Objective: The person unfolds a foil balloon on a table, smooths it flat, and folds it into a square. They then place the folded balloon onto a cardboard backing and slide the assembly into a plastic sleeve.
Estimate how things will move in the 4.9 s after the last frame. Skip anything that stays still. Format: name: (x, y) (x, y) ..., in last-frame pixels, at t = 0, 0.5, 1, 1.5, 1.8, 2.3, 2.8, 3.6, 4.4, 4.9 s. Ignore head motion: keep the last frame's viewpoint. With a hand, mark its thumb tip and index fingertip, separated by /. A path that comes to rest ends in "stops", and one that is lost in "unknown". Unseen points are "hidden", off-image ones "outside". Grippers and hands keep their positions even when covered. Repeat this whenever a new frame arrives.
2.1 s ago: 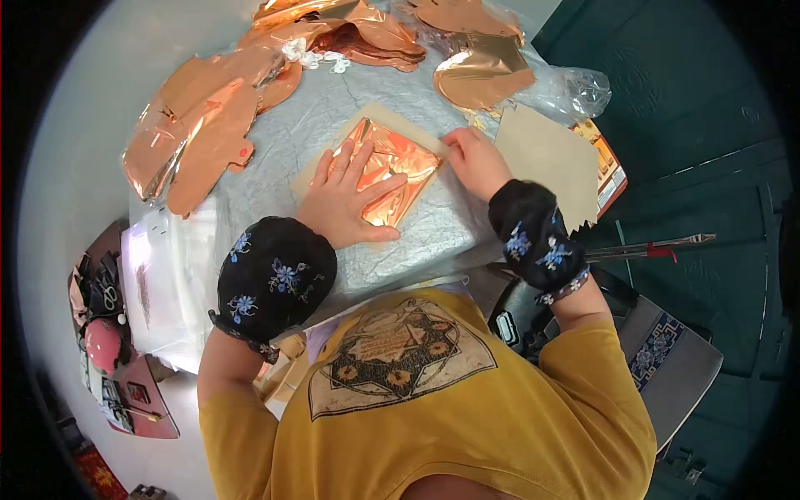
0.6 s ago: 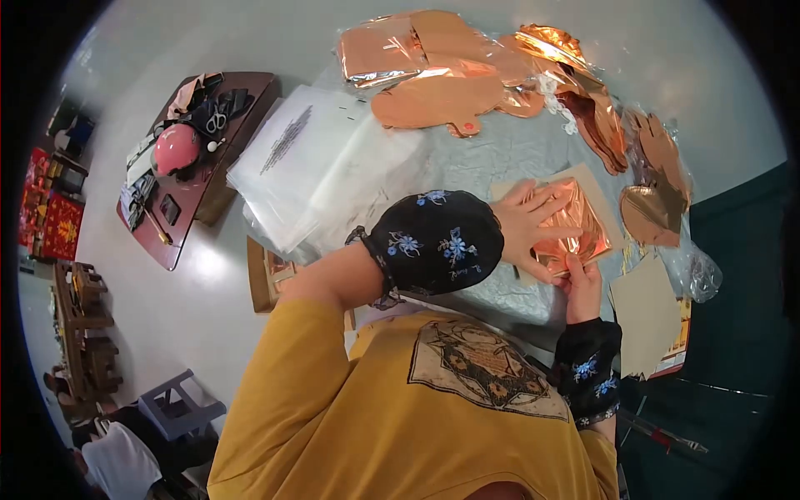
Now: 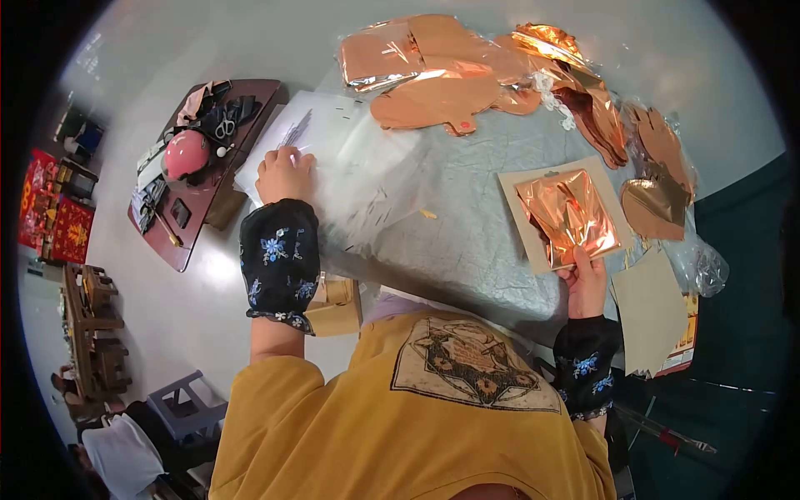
folded copper foil balloon on cardboard backing: (566, 216) (579, 220) (609, 282) (557, 309) (558, 295) (553, 291) (553, 289) (557, 282) (550, 255) (542, 246)
clear plastic sleeve with printed warning: (312, 152) (318, 151) (551, 204) (547, 214) (548, 211) (539, 213) (533, 213) (538, 209) (529, 194) (506, 187)
left hand: (308, 158)/(294, 152) (285, 150)/(279, 155) (540, 225)/(531, 220) (540, 216)/(524, 215) (544, 227)/(529, 220) (517, 258)/(533, 229) (502, 246)/(519, 234) (518, 250)/(531, 243) (505, 232)/(499, 222) (513, 202)/(521, 173)
right hand: (580, 246)/(577, 243) (593, 253)/(590, 245) (617, 320)/(609, 317) (572, 339)/(564, 332) (575, 324)/(566, 319) (568, 318)/(559, 312) (569, 318)/(558, 314) (572, 308)/(561, 303) (567, 280)/(555, 276) (562, 271)/(551, 268)

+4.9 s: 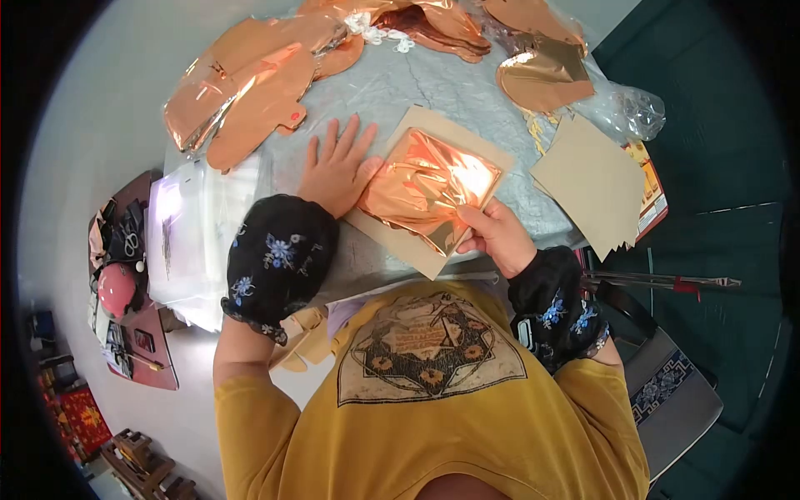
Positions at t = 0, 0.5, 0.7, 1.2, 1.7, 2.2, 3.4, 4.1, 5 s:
folded copper foil balloon on cardboard backing: (428, 189) (456, 207) (463, 223) (475, 240) (475, 254) (479, 265) (465, 265) (442, 240) (431, 235)
clear plastic sleeve with printed warning: (352, 156) (386, 168) (402, 181) (423, 200) (444, 220) (454, 228) (443, 234) (427, 234) (423, 232)
left hand: (374, 162)/(369, 128) (414, 161)/(410, 121) (441, 168)/(437, 128) unknown
right hand: (462, 203)/(452, 204) (491, 222)/(479, 223) (498, 239)/(485, 239) (498, 252)/(487, 247) (494, 274)/(503, 238) (498, 279)/(500, 251) (485, 274)/(482, 257) (472, 261)/(468, 254) (464, 265)/(455, 262)

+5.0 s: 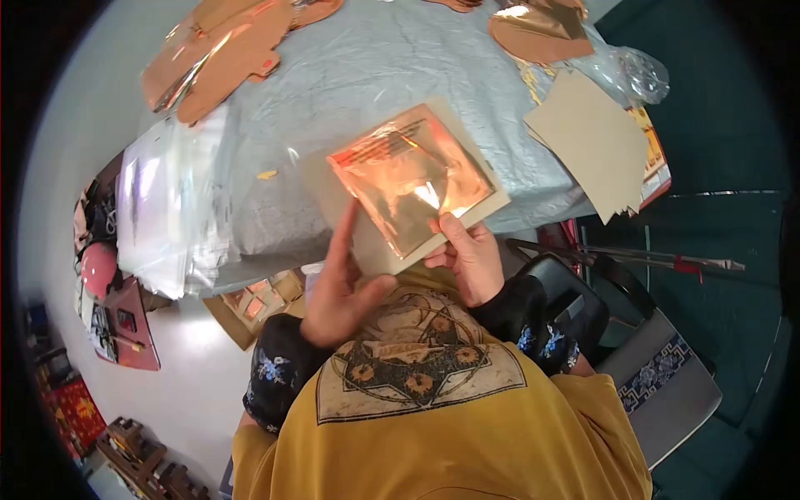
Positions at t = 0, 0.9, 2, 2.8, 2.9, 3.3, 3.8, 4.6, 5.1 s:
folded copper foil balloon on cardboard backing: (409, 179) (381, 218) (384, 195) (388, 189) (388, 185) (393, 180) (396, 180) (390, 172) (384, 166)
clear plastic sleeve with printed warning: (399, 175) (376, 211) (380, 189) (385, 186) (386, 183) (392, 179) (395, 180) (388, 173) (384, 169)
left hand: (396, 288)/(361, 203) (342, 300)/(306, 229) (328, 278)/(302, 228) (338, 266)/(312, 231) (339, 264)/(312, 229) (342, 253)/(320, 228) (351, 255)/(332, 238) (343, 250)/(323, 229) (344, 249)/(320, 222)
right hand: (448, 215)/(438, 214) (464, 236)/(460, 249) (460, 230)/(457, 213) (460, 241)/(470, 199) (460, 238)/(468, 201) (467, 232)/(481, 201) (459, 223)/(448, 222) (478, 218)/(491, 188) (467, 205)/(476, 188)

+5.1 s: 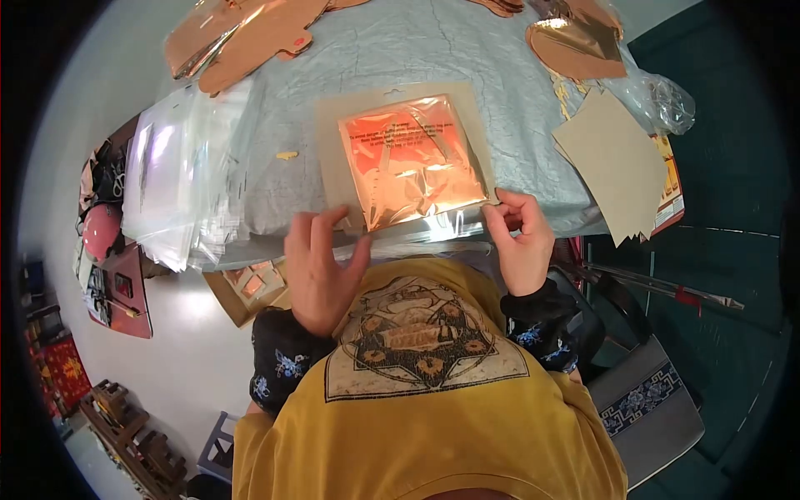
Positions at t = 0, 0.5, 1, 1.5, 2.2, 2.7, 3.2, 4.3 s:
folded copper foil balloon on cardboard backing: (409, 161) (409, 156) (404, 150) (405, 141) stops
clear plastic sleeve with printed warning: (408, 164) (407, 159) (404, 152) (403, 144) stops
left hand: (360, 240)/(339, 210) (387, 221)/(366, 160) (379, 213)/(377, 164) (406, 200)/(414, 152) (406, 212)/(416, 181) (406, 203)/(412, 176) (409, 203)/(411, 185) (419, 193)/(423, 165)
right hand: (488, 211)/(498, 195) (489, 211)/(500, 196) (490, 211)/(501, 197) (487, 200)/(501, 186) (689, 102)/(689, 100) (645, 94)/(637, 91) (691, 117)/(693, 113) (492, 214)/(504, 205)

